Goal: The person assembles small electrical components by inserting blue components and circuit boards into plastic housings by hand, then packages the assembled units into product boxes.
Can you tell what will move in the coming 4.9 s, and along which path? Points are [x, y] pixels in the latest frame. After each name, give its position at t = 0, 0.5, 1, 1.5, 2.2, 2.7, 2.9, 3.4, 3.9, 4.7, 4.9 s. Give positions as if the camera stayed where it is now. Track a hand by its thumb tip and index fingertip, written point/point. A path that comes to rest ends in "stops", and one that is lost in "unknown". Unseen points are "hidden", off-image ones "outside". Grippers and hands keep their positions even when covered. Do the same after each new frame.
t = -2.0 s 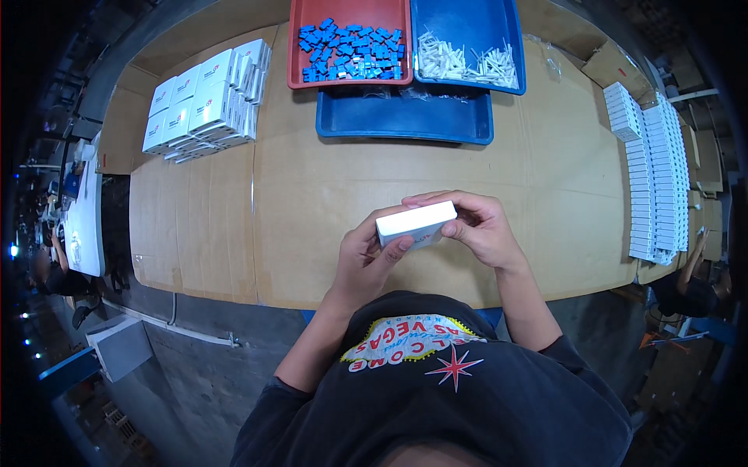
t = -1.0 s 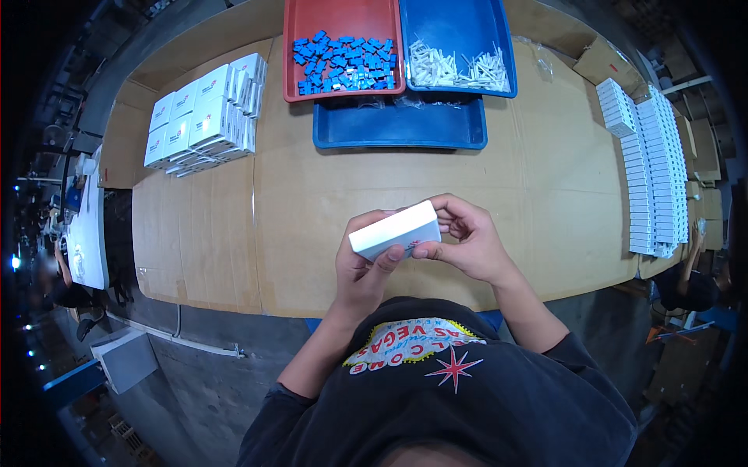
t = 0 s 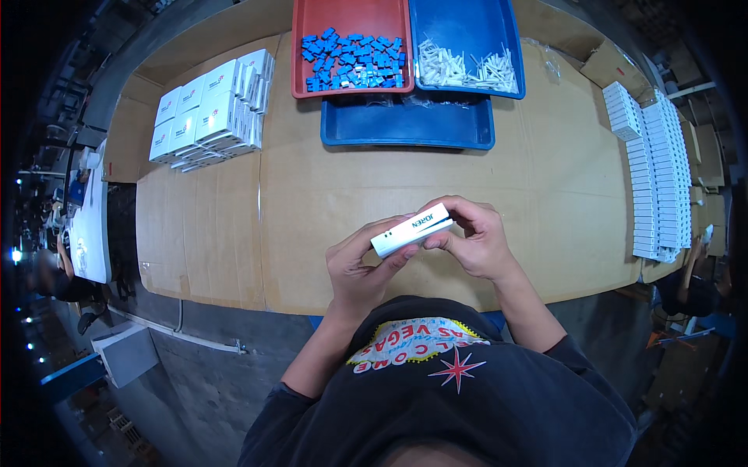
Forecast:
white square plastic housing: [411, 230] [409, 236] [413, 240] [412, 243] [400, 236] [407, 241] [409, 229] [414, 226] [400, 209] [422, 207] [488, 177]
left hand: [413, 248]/[402, 220] [405, 248]/[393, 210] [407, 262]/[393, 225] [406, 263]/[391, 229] [400, 250]/[391, 224] [409, 255]/[404, 230] [413, 247]/[407, 223] [411, 244]/[401, 221] [389, 216]/[380, 197] [414, 252]/[400, 206] [413, 236]/[406, 211]
right hand: [422, 244]/[422, 212] [418, 252]/[416, 204] [426, 263]/[421, 226] [423, 261]/[419, 227] [419, 240]/[417, 199] [420, 253]/[418, 225] [422, 240]/[422, 212] [432, 230]/[429, 205] [434, 206]/[433, 168] [425, 241]/[435, 176] [481, 202]/[503, 157]

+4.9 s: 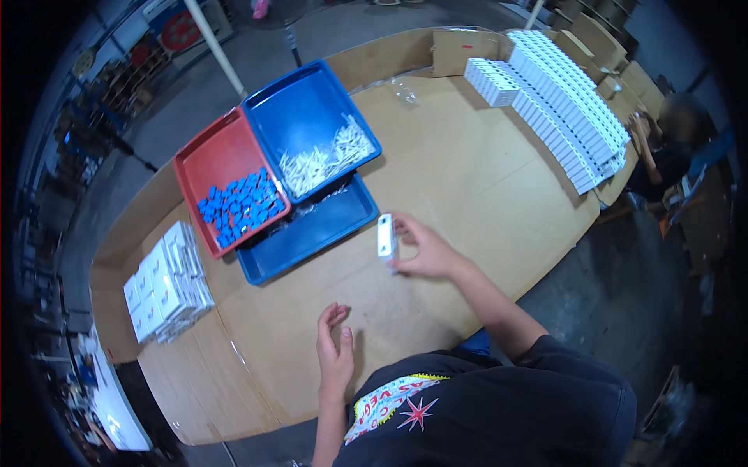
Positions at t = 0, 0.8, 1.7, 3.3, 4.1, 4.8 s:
white square plastic housing: [387, 239] [512, 102] stops
white square plastic housing: hidden hidden hidden [136, 274] [137, 249] [249, 294]
left hand: [345, 326]/[336, 307] [361, 317]/[345, 304] [369, 316]/[346, 302] [346, 349]/[323, 341] [350, 343]/[330, 336] [325, 347]/[304, 339]
right hand: [391, 264]/[390, 214] [498, 104]/[526, 96] [493, 114]/[507, 106] [151, 235]/[151, 229] [143, 251]/[141, 237] [266, 268]/[259, 236]

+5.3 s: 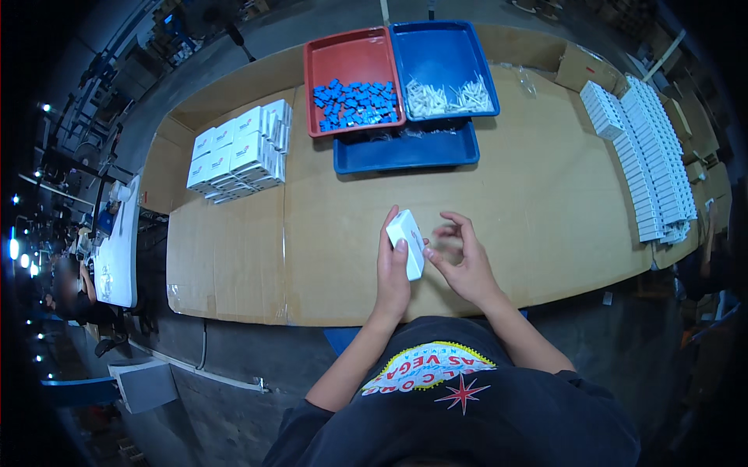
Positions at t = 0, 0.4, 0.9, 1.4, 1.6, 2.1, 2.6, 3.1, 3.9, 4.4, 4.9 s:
white square plastic housing: [407, 243] [442, 249] [430, 231] [417, 223] [414, 220] [403, 213] [404, 218] [400, 212] [390, 228] [392, 234] [391, 238]
left hand: [399, 239]/[396, 210] [424, 231]/[447, 235] [416, 218]/[439, 219] [404, 213]/[425, 216] [404, 212]/[423, 215] [399, 212]/[392, 192] [402, 219]/[398, 198] [409, 223]/[382, 190] [384, 241]/[381, 204] [384, 246]/[382, 207] [386, 255]/[383, 211]
right hand: [427, 253]/[436, 223] [429, 278]/[437, 221] [431, 258]/[429, 208] [425, 243]/[416, 202] [425, 241]/[415, 201] [410, 239]/[409, 207] [414, 238]/[411, 207] [420, 217]/[412, 201] [398, 236]/[392, 213] [402, 240]/[391, 218] [401, 242]/[391, 219]

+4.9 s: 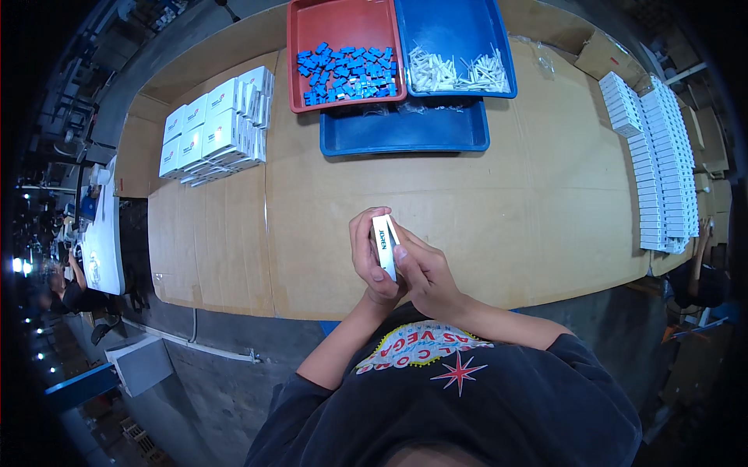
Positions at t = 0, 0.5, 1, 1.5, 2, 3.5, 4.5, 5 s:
white square plastic housing: [387, 245] [386, 225] [408, 235] [410, 233] [389, 224] [387, 230] [396, 222] [389, 222]
left hand: [381, 274]/[377, 211] [386, 253]/[362, 189] [378, 219]/[413, 211] [384, 220]/[418, 216] [365, 214]/[386, 197] [374, 220]/[398, 226] [414, 244]/[370, 190] [365, 221]/[379, 188]
right hand: [398, 252]/[386, 221] [405, 239]/[394, 213] [401, 270]/[398, 212] [410, 267]/[409, 206] [418, 235]/[403, 205] [408, 250]/[400, 221] [420, 229]/[410, 212] [392, 252]/[397, 211]

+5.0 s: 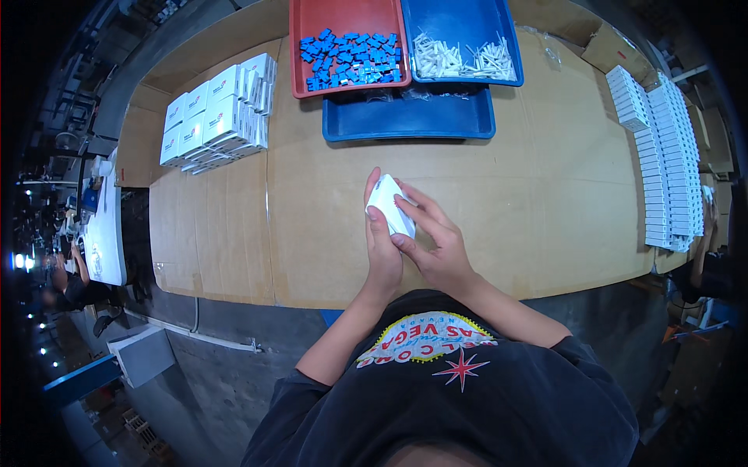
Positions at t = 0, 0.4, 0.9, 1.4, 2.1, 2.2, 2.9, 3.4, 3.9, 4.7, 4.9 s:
white square plastic housing: [392, 208] [384, 218] [382, 223] [404, 230] [398, 217] [394, 219] [387, 223] [398, 221] [412, 232] [396, 215] [394, 215]
left hand: [367, 206]/[383, 174] [360, 235]/[375, 179] [354, 235]/[371, 184] [386, 254]/[391, 183] [413, 240]/[384, 182] [410, 239]/[382, 184] [383, 248]/[373, 190] [355, 207]/[392, 190] [386, 213]/[423, 205] [376, 205]/[396, 193] [381, 206]/[401, 199]
right hand: [395, 238]/[400, 197] [393, 250]/[394, 210] [395, 250]/[395, 212] [426, 210]/[399, 215] [403, 217]/[396, 200] [399, 219]/[392, 199] [399, 227]/[389, 200] [399, 258]/[399, 196] [404, 272]/[406, 199] [412, 242]/[402, 203] [413, 237]/[405, 205]

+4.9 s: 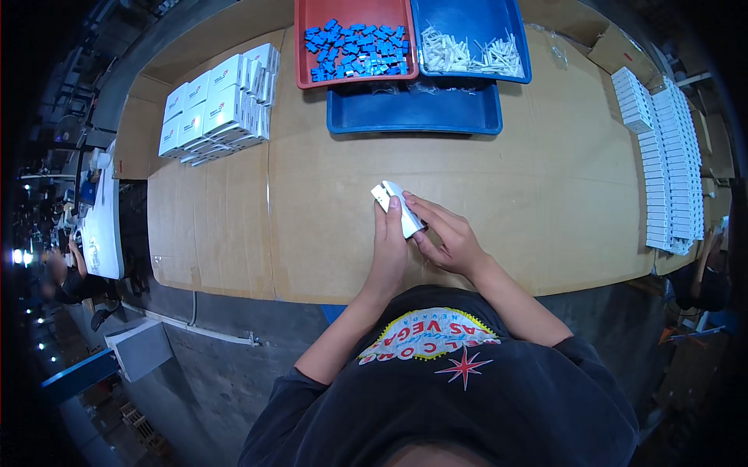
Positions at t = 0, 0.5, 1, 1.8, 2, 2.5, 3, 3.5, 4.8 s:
left hand: [386, 200]/[405, 193] [390, 208]/[406, 205] [382, 205]/[401, 200] [374, 197]/[386, 169] [369, 202]/[380, 168] [370, 217]/[381, 171] [375, 234]/[392, 173] [404, 234]/[390, 173] [394, 234]/[376, 177]
right hand: [418, 233]/[410, 199] [418, 234]/[412, 206] [416, 232]/[408, 205] [399, 231]/[405, 191] [398, 236]/[400, 197] [404, 241]/[405, 204] [431, 198]/[406, 198] [429, 197]/[408, 197] [407, 218]/[397, 191]

